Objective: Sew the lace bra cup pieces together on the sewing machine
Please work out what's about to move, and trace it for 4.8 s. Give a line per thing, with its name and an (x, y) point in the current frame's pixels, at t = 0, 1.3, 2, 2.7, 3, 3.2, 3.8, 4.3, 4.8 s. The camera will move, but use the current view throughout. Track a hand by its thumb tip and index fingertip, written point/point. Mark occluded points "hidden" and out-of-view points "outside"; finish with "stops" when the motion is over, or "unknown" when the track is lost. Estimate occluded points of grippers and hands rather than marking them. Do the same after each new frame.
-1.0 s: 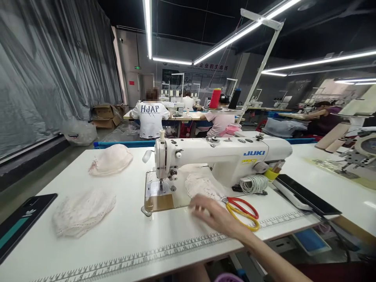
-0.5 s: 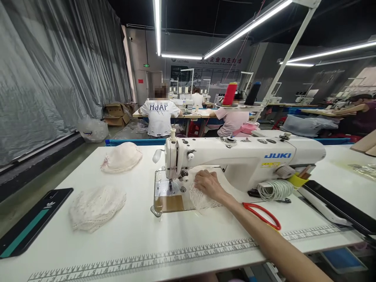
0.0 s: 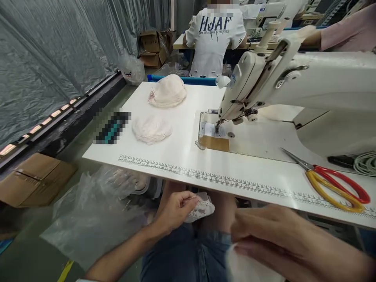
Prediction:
white lace bra cup piece: (200, 208) (199, 233) (194, 233) (191, 234) (196, 238) (197, 240) (197, 239) (193, 239) (188, 231)
sheer white mesh lining piece: hidden (199, 236) (198, 232) (195, 231) (199, 235) (200, 237) (200, 236) (196, 234) (192, 225)
left hand: (203, 197)/(204, 202) (198, 230)/(201, 233) (191, 229)/(192, 229) (186, 230)/(185, 230) (190, 241)/(193, 233) (191, 241)/(193, 236) (187, 234)/(187, 232) (184, 234)/(181, 232) (177, 220)/(172, 221)

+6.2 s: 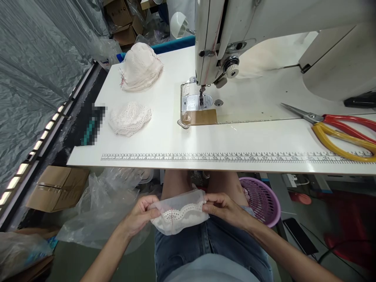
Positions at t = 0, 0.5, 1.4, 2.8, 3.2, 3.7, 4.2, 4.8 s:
white lace bra cup piece: (180, 216) (183, 219) (187, 229) (187, 219) (186, 216) (192, 217) stops
sheer white mesh lining piece: (179, 211) (183, 213) (187, 225) (188, 216) (186, 213) (192, 213) stops
left hand: (161, 211)/(160, 213) (162, 220)/(158, 225) (176, 225)/(183, 223) (181, 218)/(187, 212) (183, 214)/(188, 208) (185, 217)/(190, 208) (187, 218)/(191, 208) (193, 218)/(193, 215)
right hand: (202, 208)/(202, 214) (205, 209)/(210, 209) (205, 228)/(197, 225) (200, 225)/(198, 223) (193, 220)/(199, 221) (201, 222)/(203, 221) (198, 217)/(202, 219) (198, 215)/(199, 219)

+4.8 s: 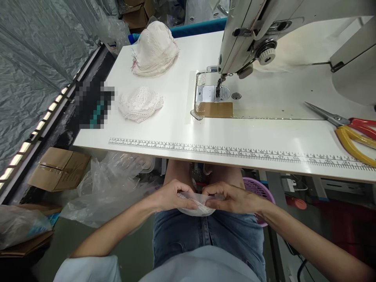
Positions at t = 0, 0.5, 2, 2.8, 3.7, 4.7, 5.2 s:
sheer white mesh lining piece: (197, 204) (199, 203) (202, 200) (205, 204) stops
left hand: (200, 208)/(198, 206) (198, 209)/(195, 206) (199, 201)/(196, 200) (201, 207)/(200, 203) (201, 204)/(197, 201) (203, 197)/(201, 202) (204, 201)/(202, 202)
right hand: (205, 206)/(205, 210) (208, 207)/(212, 209) (204, 202)/(213, 207) (207, 212)/(216, 210) (206, 206)/(209, 207) stops

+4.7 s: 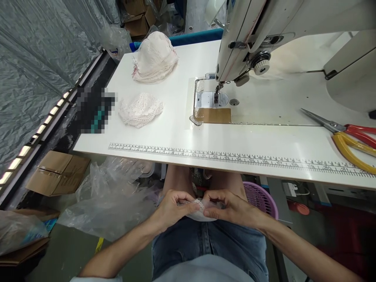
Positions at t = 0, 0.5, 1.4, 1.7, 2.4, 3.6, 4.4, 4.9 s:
left hand: (203, 204)/(201, 208) (203, 208)/(202, 209) (203, 205)/(199, 207) (205, 207)/(200, 207) (201, 208)/(201, 203) (197, 210)/(200, 197) (193, 208)/(200, 197) (200, 213)/(200, 200)
right hand: (202, 214)/(207, 214) (204, 213)/(207, 215) (218, 216)/(218, 220) (216, 217)/(214, 218) (211, 211)/(213, 214) (211, 215)/(211, 213) (204, 213)/(202, 201) (202, 211)/(200, 202)

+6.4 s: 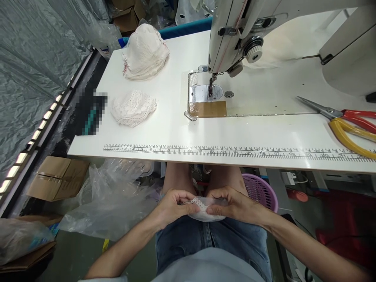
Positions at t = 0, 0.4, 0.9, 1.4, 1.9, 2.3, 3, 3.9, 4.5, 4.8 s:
white lace bra cup piece: (203, 209) (201, 208) (200, 208) (199, 211) (201, 213) (202, 215) (198, 212) (186, 206) (182, 209) (183, 215)
sheer white mesh lining piece: (205, 208) (205, 207) (203, 207) (200, 210) (202, 211) (204, 212) (200, 209) (187, 201) (182, 204) (183, 209)
left hand: (202, 208)/(201, 204) (201, 209)/(200, 206) (202, 209)/(200, 206) (200, 204)/(199, 209) (199, 208)/(198, 208) (196, 208)/(194, 207) (201, 220)/(199, 212) (169, 206)/(167, 208) (160, 207)/(158, 210) (158, 213)/(157, 213)
right hand: (206, 212)/(211, 215) (206, 219)/(209, 216) (204, 213)/(210, 215) (204, 211)/(213, 218) (212, 220)/(212, 223) (217, 223)/(215, 224) (205, 218)/(210, 222) (207, 204)/(200, 196) (204, 210)/(196, 202) (203, 210)/(198, 208)

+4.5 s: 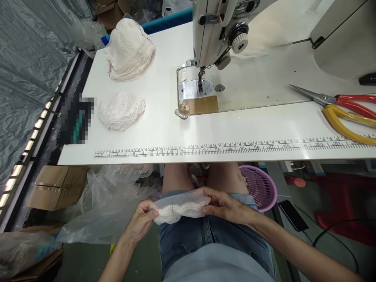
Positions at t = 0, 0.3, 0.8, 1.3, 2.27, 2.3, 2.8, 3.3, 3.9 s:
white lace bra cup piece: (180, 211) (182, 216) (183, 227) (184, 226) (189, 225) (190, 225) (196, 221) (194, 230) (188, 230)
sheer white mesh lining piece: (180, 205) (182, 211) (181, 221) (182, 220) (187, 218) (188, 219) (195, 216) (192, 226) (186, 223)
left hand: (158, 211)/(157, 213) (156, 217)/(156, 217) (157, 242)/(159, 239) (158, 234)/(155, 235) (164, 235)/(160, 235) (165, 234)/(161, 234) (171, 230)/(170, 230) (172, 234)/(170, 235) (163, 227)/(159, 225)
right hand: (201, 211)/(194, 202) (200, 211)/(196, 208) (203, 215)/(205, 214) (202, 213)/(202, 217) (208, 210)/(202, 212) (209, 210)/(203, 213) (216, 207)/(210, 211) (215, 218)/(205, 214) (207, 219)/(203, 219)

